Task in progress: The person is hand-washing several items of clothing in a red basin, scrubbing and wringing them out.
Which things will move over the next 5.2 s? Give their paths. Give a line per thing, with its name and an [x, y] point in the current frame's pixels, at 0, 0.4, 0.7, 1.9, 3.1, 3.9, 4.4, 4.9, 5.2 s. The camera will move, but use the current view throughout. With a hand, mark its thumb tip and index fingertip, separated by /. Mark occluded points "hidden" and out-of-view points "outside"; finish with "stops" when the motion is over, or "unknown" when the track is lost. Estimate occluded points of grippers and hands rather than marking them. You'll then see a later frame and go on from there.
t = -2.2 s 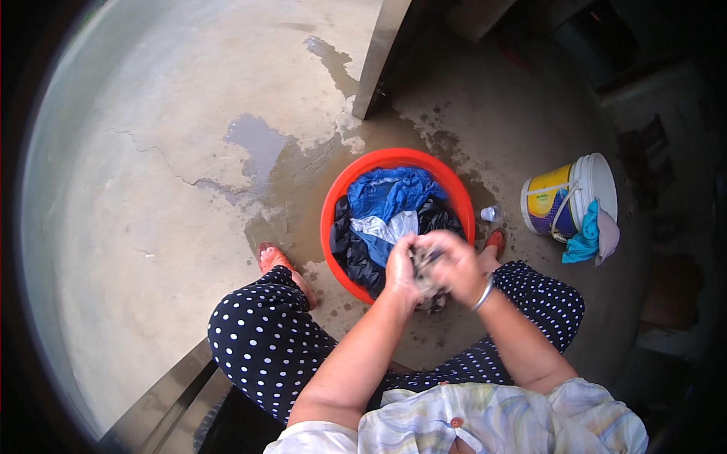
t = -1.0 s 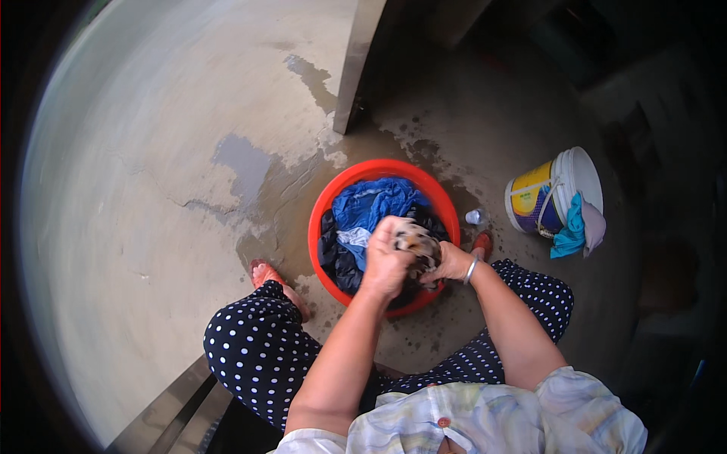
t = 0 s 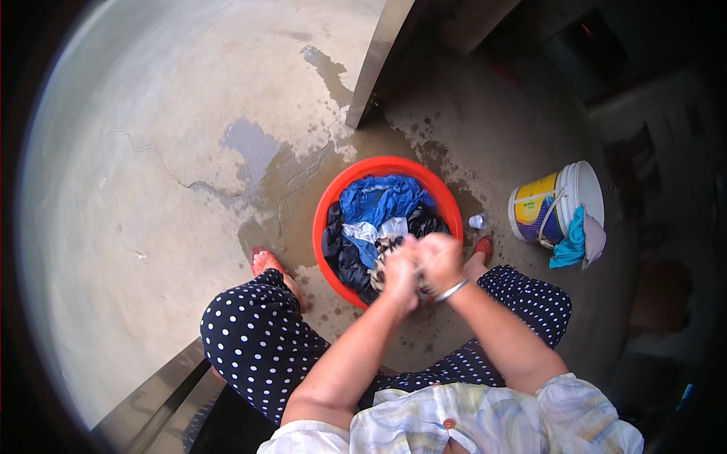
leopard-print cloth: [398, 263] [446, 275] [449, 235] [436, 228] [405, 212] [408, 248] [414, 221] [409, 205] [398, 212]
left hand: [409, 233]/[420, 253] [441, 231]/[431, 232] [409, 221]/[417, 223] [448, 259]/[450, 256] [372, 223]/[358, 217] [395, 222]/[395, 202] [401, 196]/[393, 210] [387, 212]/[373, 194] [397, 228]/[400, 206]
right hand: [418, 245]/[420, 253] [447, 265]/[442, 246] [463, 252]/[457, 216] [461, 244]/[454, 216] [419, 191]/[421, 176] [406, 221]/[408, 219] [430, 212]/[425, 200] [440, 213]/[433, 206] [405, 229]/[409, 212]

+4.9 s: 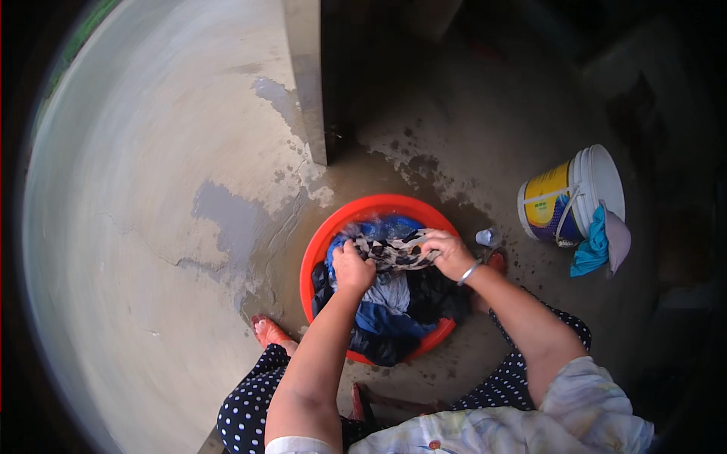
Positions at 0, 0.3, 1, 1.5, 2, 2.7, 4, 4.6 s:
leopard-print cloth: [395, 252] [394, 234] [398, 234] [383, 411] outside outside outside outside
left hand: [372, 262]/[354, 243] [390, 272]/[389, 246] [390, 253]/[380, 250] [373, 283]/[398, 288] [429, 333]/[448, 318] [465, 341]/[450, 314] [413, 311]/[428, 309] [420, 310]/[414, 307]
right hand: [431, 255]/[422, 251] [400, 267]/[402, 246] [408, 258]/[404, 244] [424, 372]/[409, 368] [457, 303]/[444, 286] [422, 315]/[419, 295] [402, 331]/[410, 320] [447, 324]/[445, 309]

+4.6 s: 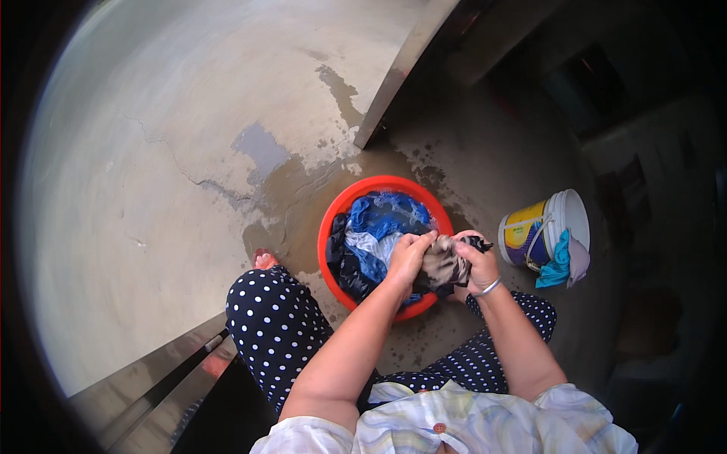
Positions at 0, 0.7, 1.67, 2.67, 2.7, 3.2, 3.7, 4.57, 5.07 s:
leopard-print cloth: [445, 262] [435, 275] [422, 253] [592, 230] [585, 235] [571, 238] [572, 245] stops
blue collared shirt: [370, 263] [370, 263] [370, 263] [370, 263] [370, 263] [370, 263] [370, 263] [424, 248] [522, 236]
left hand: [434, 239]/[426, 243] [482, 312]/[485, 301] [399, 220]/[396, 216] [403, 239]/[404, 239] [402, 240]/[403, 240] [402, 241]/[402, 242] [396, 202]/[393, 195] [396, 185]/[395, 181] [404, 224]/[412, 207]
right hand: [453, 249]/[453, 239] [431, 251]/[434, 265] [443, 271]/[455, 215] [581, 255]/[598, 252] [573, 259]/[592, 254] [564, 254]/[574, 245] [424, 257]/[420, 253] [466, 245]/[459, 252] [653, 172]/[650, 194]

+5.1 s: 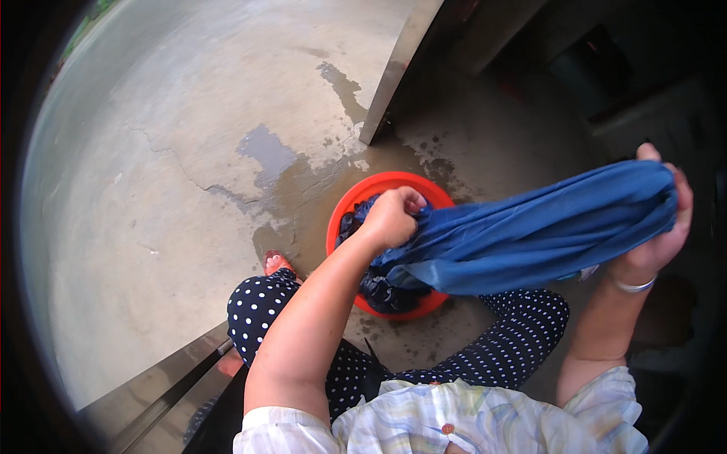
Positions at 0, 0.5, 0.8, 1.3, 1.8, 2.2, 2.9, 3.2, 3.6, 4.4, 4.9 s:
blue collared shirt: [534, 235] [577, 177] [475, 212] [489, 211] [586, 189] [487, 185] [420, 173] [405, 172] [427, 165] [416, 167] [413, 169]
black garment: [440, 268] [440, 268] [440, 268] [440, 268] [440, 268] [440, 268] [439, 253] [433, 254] [419, 280] [415, 280] [385, 260]
left hand: [412, 221]/[420, 204] [431, 196]/[438, 194] [457, 212]/[464, 205] [449, 171]/[449, 166] [447, 231]/[447, 201] [460, 169]/[466, 172] [391, 165]/[397, 159] [370, 166]/[371, 159] [406, 162]/[411, 154] [416, 162]/[419, 155] [402, 172]/[403, 156]

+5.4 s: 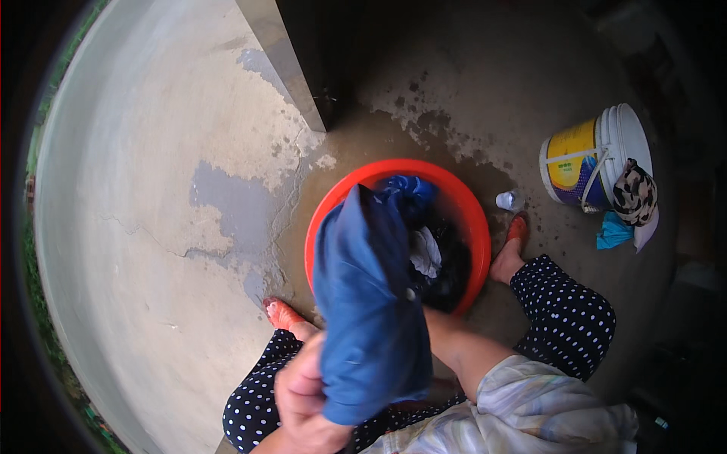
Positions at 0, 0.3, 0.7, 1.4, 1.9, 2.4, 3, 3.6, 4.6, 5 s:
blue collared shirt: [369, 295] [396, 283] [412, 370] [400, 262] [404, 348] [448, 317] [447, 283] [420, 294] hidden hidden
left hand: [349, 387]/[332, 341] [436, 380]/[432, 362] [476, 453]/[481, 440] [307, 277]/[335, 277] [398, 375]/[420, 339] [453, 380]/[425, 335] [361, 315]/[363, 287] [429, 414]/[457, 401] unknown
right hand: [386, 310]/[377, 302] [307, 322]/[298, 311] [407, 359]/[395, 347] [465, 251]/[466, 231] [434, 321]/[429, 290] [567, 263]/[523, 261] [540, 262]/[512, 254] [471, 255]/[462, 251] unknown

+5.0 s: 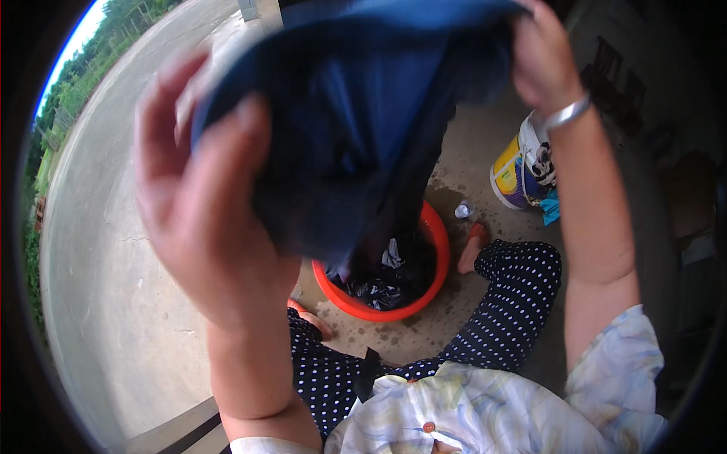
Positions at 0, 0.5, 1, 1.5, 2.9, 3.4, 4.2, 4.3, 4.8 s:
blue collared shirt: [352, 125] [394, 257] [375, 243] [376, 242] [378, 233] [370, 258] [368, 243] [368, 244] [373, 251]
left hand: [266, 132]/[235, 71] [393, 322]/[390, 314] [380, 284]/[382, 286] [373, 276]/[369, 254] [368, 281]/[366, 258] [364, 307]/[362, 283] [350, 290]/[356, 276] [338, 278]/[357, 274] [359, 280]/[364, 270]
right hand: [488, 7]/[470, 14] [466, 254]/[455, 250] [407, 190]/[404, 183] [395, 247]/[396, 231] [458, 199]/[459, 202] [371, 257]/[370, 259] [358, 285]/[351, 281] [358, 299]/[348, 294] [377, 242]/[372, 239]

